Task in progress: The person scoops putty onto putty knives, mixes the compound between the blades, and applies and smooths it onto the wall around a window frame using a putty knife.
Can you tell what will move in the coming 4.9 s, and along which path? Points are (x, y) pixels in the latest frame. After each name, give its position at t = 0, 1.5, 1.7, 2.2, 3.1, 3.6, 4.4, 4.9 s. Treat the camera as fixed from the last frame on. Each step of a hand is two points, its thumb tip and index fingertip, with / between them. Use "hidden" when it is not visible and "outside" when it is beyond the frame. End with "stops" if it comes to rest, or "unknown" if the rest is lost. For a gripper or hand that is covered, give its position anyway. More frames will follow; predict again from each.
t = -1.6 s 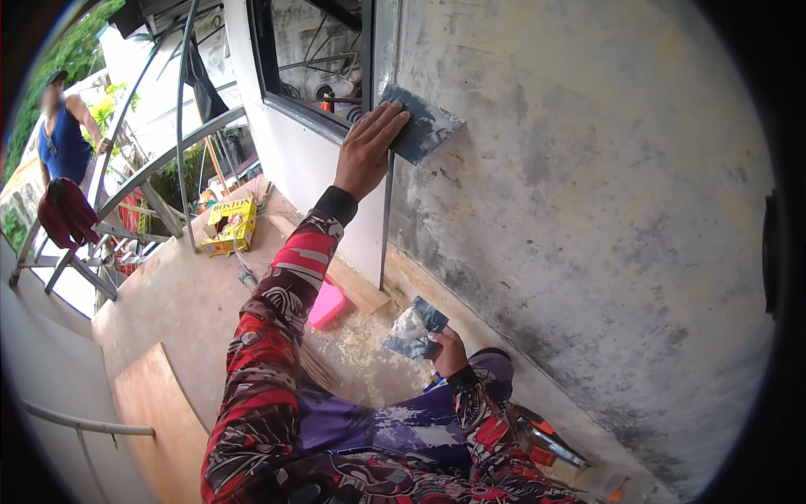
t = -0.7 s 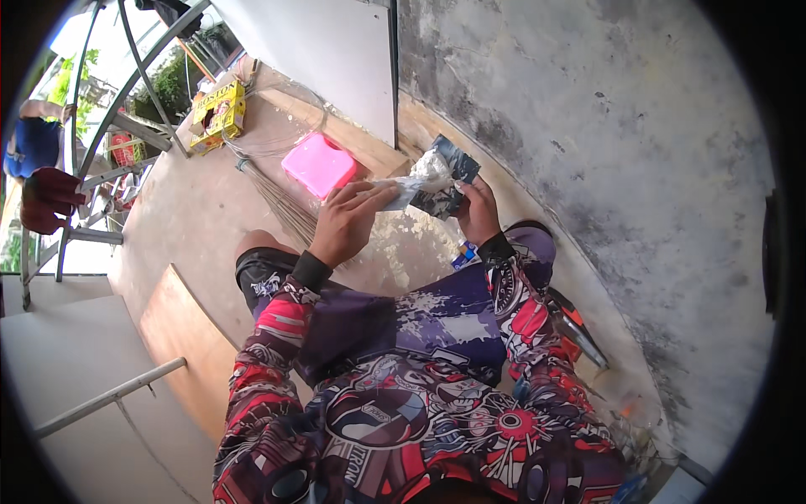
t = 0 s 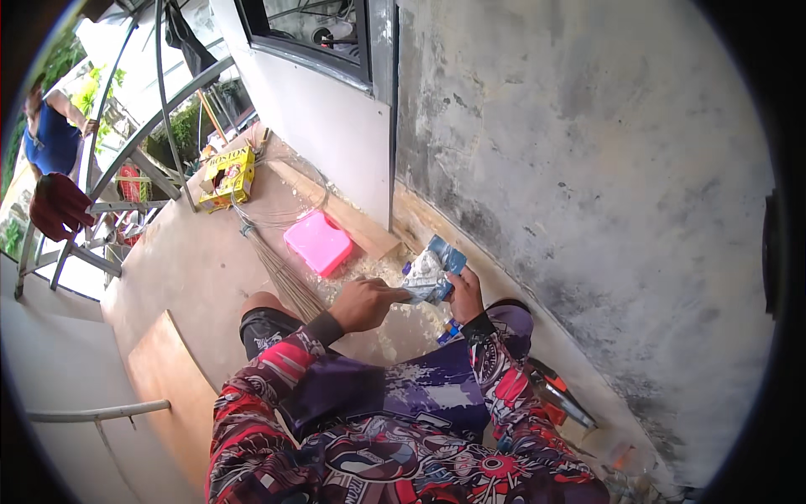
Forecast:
blue steel putty blade: (417, 291) (440, 41) (395, 31) (434, 19) outside outside (451, 9) (434, 56)
blue steel putty blade with lump of white putty: (436, 266) (449, 283) (442, 281) (444, 285) (441, 291) (447, 288) (444, 280) (439, 284)
left hand: (387, 300)/(406, 294) (443, 79)/(445, 39) (399, 63)/(394, 27) (424, 53)/(415, 14) (419, 16)/outside outside (402, 23)/outside (395, 66)/(418, 37)
right hand: (448, 274)/(441, 263) (467, 285)/(457, 270) (461, 284)/(452, 269) (463, 286)/(454, 273) (460, 292)/(451, 277) (466, 293)/(456, 277) (461, 284)/(452, 270) (457, 286)/(448, 273)

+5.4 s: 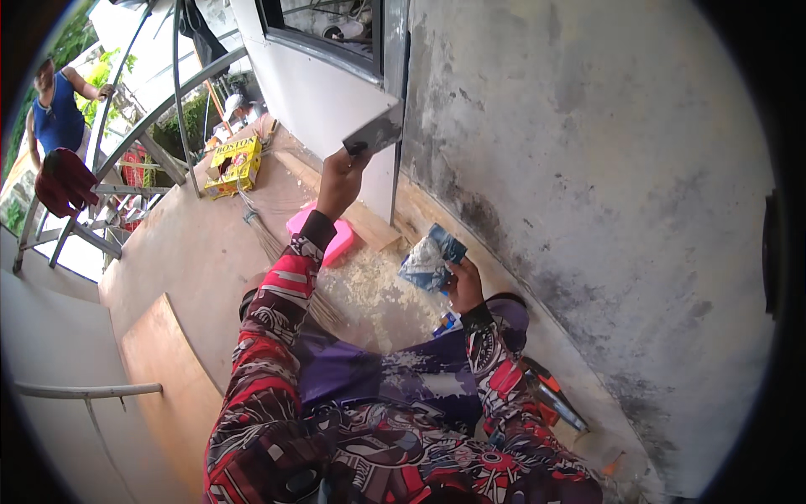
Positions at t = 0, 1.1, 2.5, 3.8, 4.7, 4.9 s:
blue steel putty blade: (374, 131) (376, 256) (373, 229) (377, 251) (372, 244) (366, 230)
blue steel putty blade with lump of white putty: (432, 260) (433, 244) (402, 252) (439, 240) (401, 272) (407, 281)
left hand: (370, 156)/(378, 143) (374, 269)/(374, 266) (363, 242)/(366, 234) (366, 269)/(371, 262) (373, 259)/(378, 248) (358, 247)/(362, 236)
right hand: (451, 265)/(443, 251) (447, 249)/(441, 239) (420, 259)/(416, 252) (454, 248)/(448, 237) (410, 274)/(416, 279) (413, 276)/(417, 279)

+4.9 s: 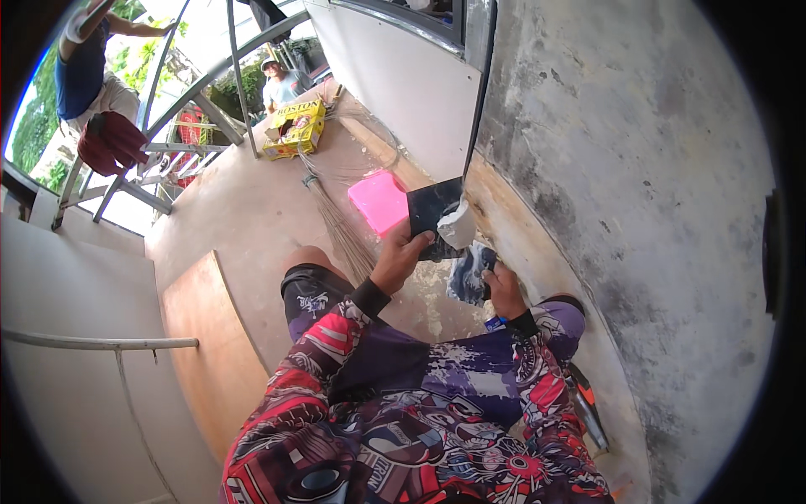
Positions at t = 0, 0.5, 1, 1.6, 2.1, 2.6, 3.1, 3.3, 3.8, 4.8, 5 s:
blue steel putty blade: (436, 217) (473, 244) (456, 217) (502, 262) (494, 243) (496, 28) (536, 11) (535, 14) outside (541, 15) outside
blue steel putty blade with lump of white putty: (471, 273) (491, 258) (512, 238) (525, 242) (531, 217) (518, 254) (527, 257) (520, 254) (502, 255) (508, 258) (509, 261)
left hand: (425, 235)/(430, 222) (440, 267)/(450, 249) (450, 226)/(451, 214) (488, 267)/(511, 259) (483, 247)/(492, 240) (499, 50)/(493, 21) (540, 42)/(535, 6) (537, 50)/(539, 14) (500, 30)/outside (540, 56)/(541, 11) (521, 17)/outside
right hand: (479, 270)/(482, 273) (503, 263)/(499, 244) (532, 243)/(526, 232) (538, 244)/(533, 238) (542, 226)/(537, 220) (537, 257)/(530, 244) (546, 259)/(540, 245) (539, 255)/(532, 242) (520, 258)/(514, 245) (528, 260)/(522, 247) (530, 263)/(522, 249)

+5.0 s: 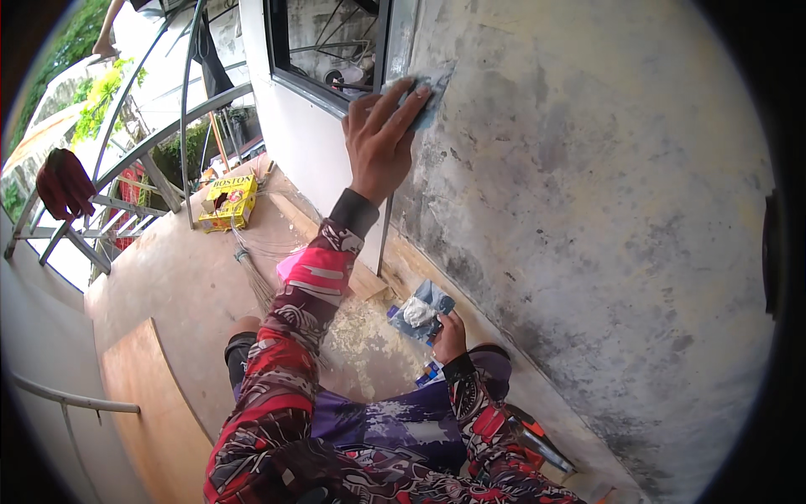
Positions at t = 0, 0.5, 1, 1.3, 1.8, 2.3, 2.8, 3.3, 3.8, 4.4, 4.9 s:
blue steel putty blade: (422, 97) (446, 62) (426, 116) (415, 149) (344, 261) (388, 296) (360, 280) (374, 306) (375, 308) (379, 286) (405, 287)
blue steel putty blade with lump of white putty: (422, 314) (420, 312) (419, 304) (416, 308) (402, 298) (415, 296) (404, 302) (418, 291) (400, 309) (396, 319) (416, 301)
left hand: (412, 121)/(426, 91) (401, 64)/(428, 41) (393, 118)/(410, 96) (380, 156)/(399, 133) (341, 267)/(349, 263) (374, 290)/(387, 291) (356, 284)/(358, 288) (369, 312)/(371, 305) (370, 310)/(373, 304) (372, 294)/(375, 287) (389, 296)/(398, 285)
right hand: (440, 313)/(432, 303) (439, 311)/(431, 301) (437, 305)/(430, 295) (430, 308)/(425, 298) (424, 300)/(417, 288) (423, 299)/(417, 284) (423, 304)/(416, 291) (429, 293)/(425, 287) (403, 316)/(404, 313) (409, 329)/(409, 326) (427, 303)/(421, 297)

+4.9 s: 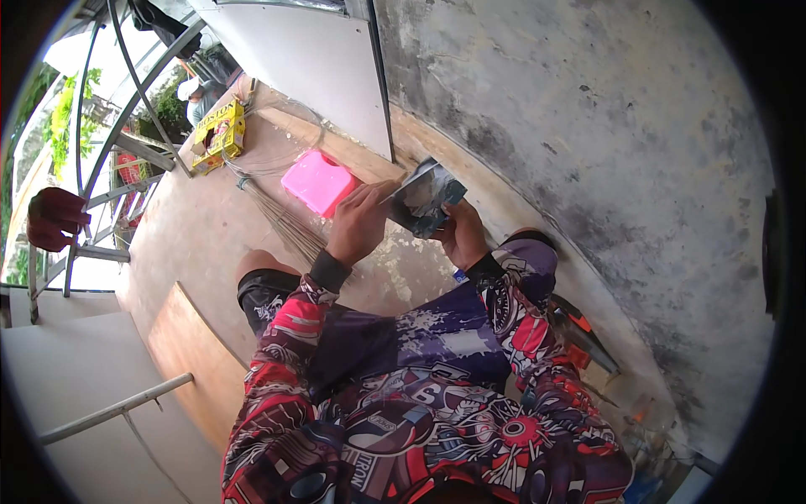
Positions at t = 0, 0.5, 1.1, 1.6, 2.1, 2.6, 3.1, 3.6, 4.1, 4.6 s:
blue steel putty blade: (405, 186) (399, 193) (413, 208) (428, 211) (283, 16) outside outside outside outside outside
blue steel putty blade with lump of white putty: (428, 202) (443, 189) (447, 190) (447, 193) (433, 209) (445, 212) (425, 215) (427, 224) (423, 230) (432, 231)
left hand: (384, 203)/(394, 185) (376, 219)/(387, 201) (389, 221)/(415, 206) (400, 227)/(416, 219) (279, 48)/(275, 19) outside (308, 11)/outside outside outside outside
right hand: (445, 203)/(436, 195) (466, 198)/(454, 180) (464, 197)/(452, 187) (461, 196)/(454, 193) (456, 218)/(448, 201) (467, 217)/(456, 203) (448, 219)/(436, 204) (449, 227)/(438, 212) (446, 232)/(435, 216) (455, 234)/(443, 219)

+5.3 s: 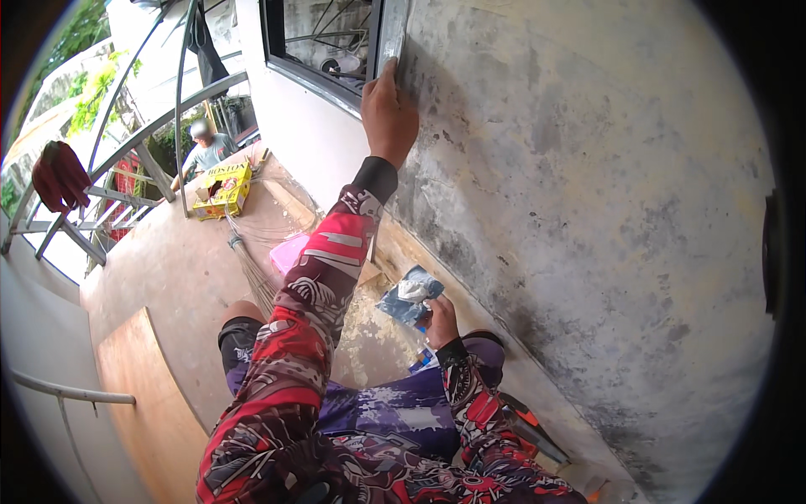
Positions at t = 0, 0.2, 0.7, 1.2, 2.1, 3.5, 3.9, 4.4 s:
blue steel putty blade: (392, 60) (412, 67) (384, 55) (420, 24) outside (398, 46) (422, 18) (419, 20)
left hand: (396, 93)/(390, 63) (414, 103)/(412, 72) (382, 84)/(376, 57) (432, 69)/(419, 30) (392, 18)/outside (402, 84)/(398, 48) (423, 57)/(414, 20) (420, 62)/(410, 23)

